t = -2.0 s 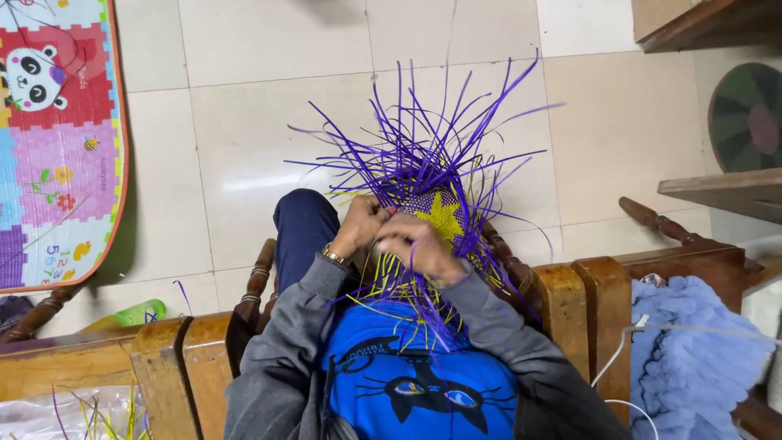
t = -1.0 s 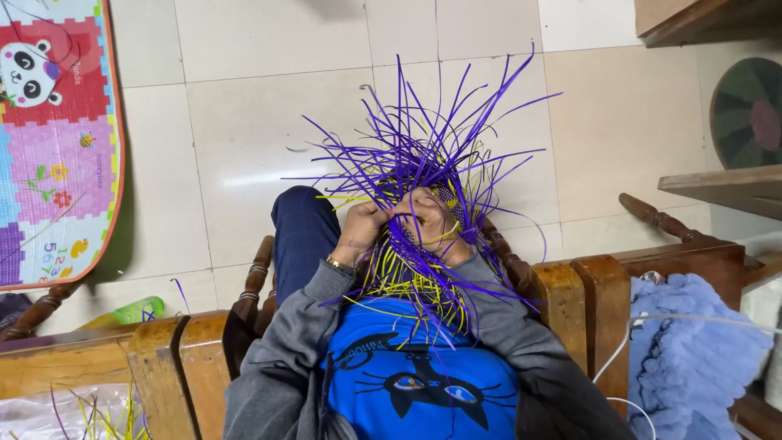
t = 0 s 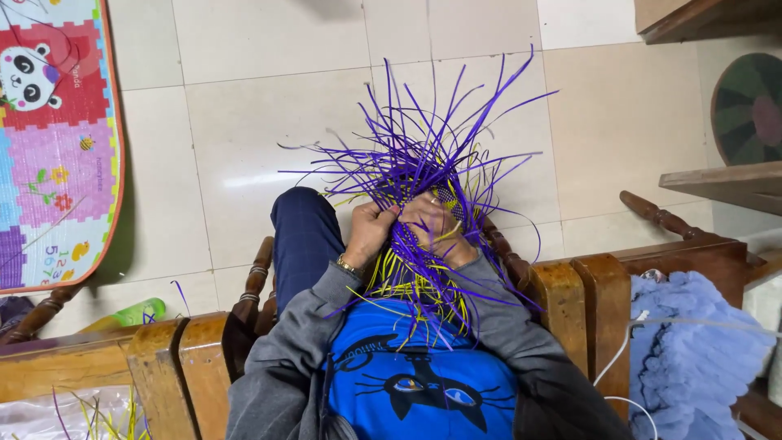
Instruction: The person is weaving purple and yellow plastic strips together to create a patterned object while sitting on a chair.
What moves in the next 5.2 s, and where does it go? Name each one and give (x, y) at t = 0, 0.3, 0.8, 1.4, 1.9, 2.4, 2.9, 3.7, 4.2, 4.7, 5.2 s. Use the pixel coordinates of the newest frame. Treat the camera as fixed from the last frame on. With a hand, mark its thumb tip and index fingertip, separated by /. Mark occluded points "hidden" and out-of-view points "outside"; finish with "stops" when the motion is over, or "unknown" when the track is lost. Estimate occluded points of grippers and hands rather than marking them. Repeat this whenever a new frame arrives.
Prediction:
left hand: (396, 207)/(401, 214) (399, 221)/(399, 220) (397, 209)/(403, 215) (381, 214)/(383, 213) (383, 221)/(391, 219) (386, 214)/(392, 214) (390, 214)/(391, 209) (390, 217)/(392, 212) (391, 212)/(394, 218) (404, 212)/(398, 209) (404, 214)/(406, 212)
right hand: (403, 218)/(398, 222) (404, 208)/(401, 209) (407, 223)/(403, 226) (409, 219)/(402, 216) (391, 216)/(385, 212) (392, 221)/(396, 223) (394, 208)/(391, 207) (402, 209)/(399, 207) (409, 215)/(400, 217) (407, 227)/(412, 212) (409, 218)/(407, 200)

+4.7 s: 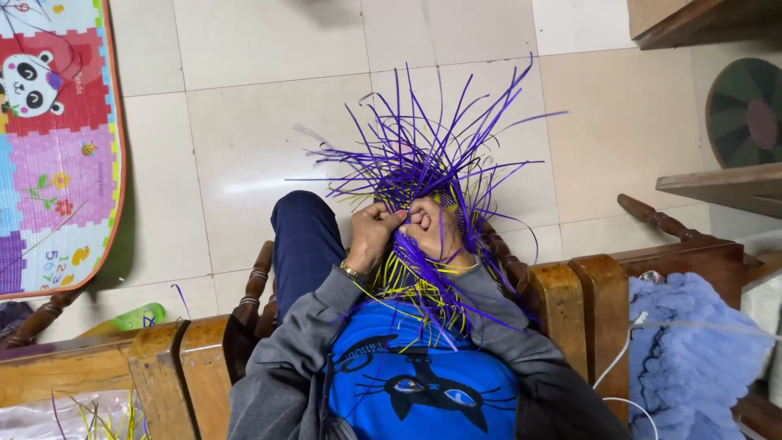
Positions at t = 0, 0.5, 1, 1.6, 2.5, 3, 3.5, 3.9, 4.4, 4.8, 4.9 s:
left hand: (403, 214)/(397, 211) (403, 216)/(405, 214) (399, 213)/(398, 199) (387, 214)/(383, 219) (381, 216)/(385, 220) (380, 218)/(387, 220) (389, 217)/(393, 216) (394, 213)/(394, 220) stops
right hand: (406, 229)/(411, 214) (408, 220)/(406, 202) (382, 236)/(380, 236) (369, 258)/(368, 255) (388, 221)/(385, 212) (390, 224)/(386, 222) (389, 211)/(400, 212) (401, 205)/(393, 205) stops

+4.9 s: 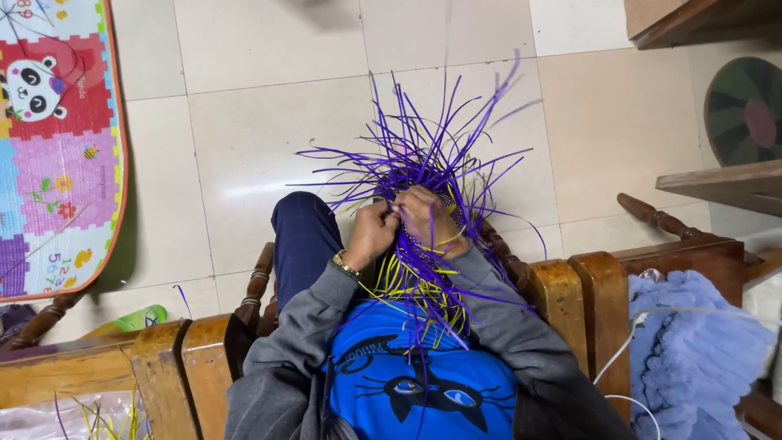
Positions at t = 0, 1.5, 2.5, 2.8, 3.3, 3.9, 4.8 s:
left hand: (395, 214)/(399, 217) (394, 213)/(399, 211) (394, 214)/(387, 220) (400, 215)/(387, 219) (379, 221)/(381, 220) (391, 233)/(391, 235) (379, 238)/(380, 242)
right hand: (400, 207)/(393, 206) (400, 219)/(396, 224) (387, 224)/(386, 230) (347, 285)/(351, 284) (436, 235)/(456, 208) (466, 210)/(463, 188) (381, 236)/(387, 239)

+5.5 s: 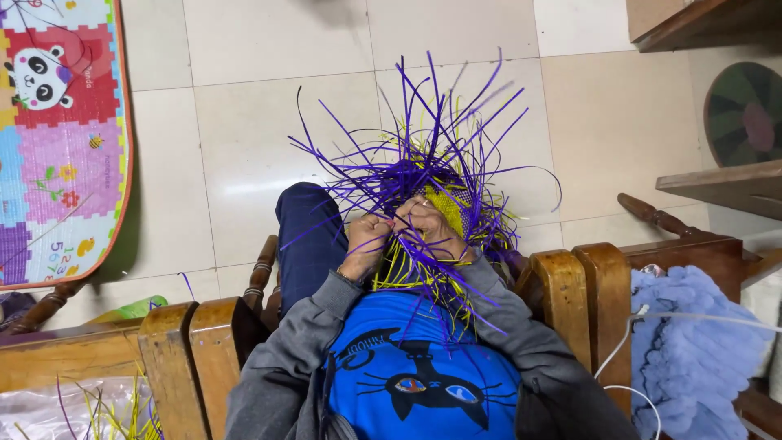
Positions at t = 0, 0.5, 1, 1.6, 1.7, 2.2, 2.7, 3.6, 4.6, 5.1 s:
purple and yellow woven piece with loose strips: (431, 218) (430, 217) (431, 215) (431, 216) (432, 216) (432, 214) (434, 214) (435, 209) (421, 206) (420, 206)
left hand: (389, 222)/(395, 223) (385, 224)/(392, 225) (390, 224)/(391, 224) (388, 221)/(396, 224) (389, 218)/(396, 222) (389, 221)/(392, 221) (391, 218)/(395, 223) (403, 207)/(404, 217) (382, 205)/(387, 209) (386, 206)/(391, 210)
right hand: (395, 233)/(393, 233) (399, 231)/(395, 231) (408, 241)/(395, 225) (393, 231)/(401, 232) (398, 237)/(399, 232) (392, 211)/(396, 211) (402, 232)/(397, 215) (410, 217)/(405, 206) (388, 205)/(381, 202) (388, 217)/(388, 209)

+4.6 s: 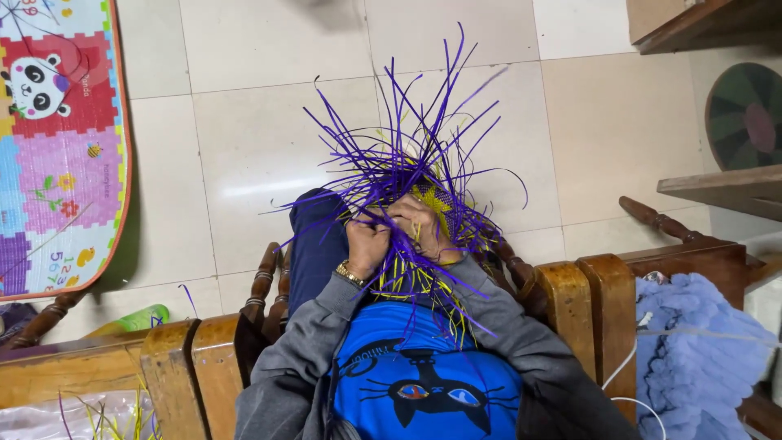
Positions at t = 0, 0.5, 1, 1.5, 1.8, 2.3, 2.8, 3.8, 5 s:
right hand: (390, 218)/(383, 215) (391, 230)/(391, 222) (388, 209)/(380, 209) (393, 227)/(392, 231) (425, 272)/(419, 282) (402, 217)/(393, 214) (374, 311)/(366, 294) (411, 199)/(408, 192) (389, 207)/(388, 210)

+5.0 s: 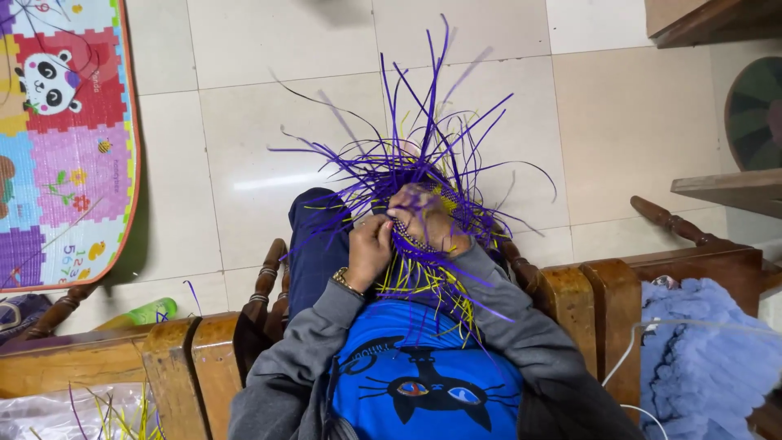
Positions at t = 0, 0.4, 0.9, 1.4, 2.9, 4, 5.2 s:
left hand: (387, 221)/(391, 222) (386, 221)/(389, 227) (386, 215)/(390, 218) (393, 211)/(396, 219) (394, 209)/(401, 208) (399, 205)/(399, 202) (386, 210)/(387, 219)
right hand: (391, 207)/(390, 210) (384, 218)/(393, 223) (386, 211)/(396, 215) (395, 215)/(396, 216) (403, 222)/(402, 224) (403, 219)/(404, 201) (376, 257)/(372, 255)

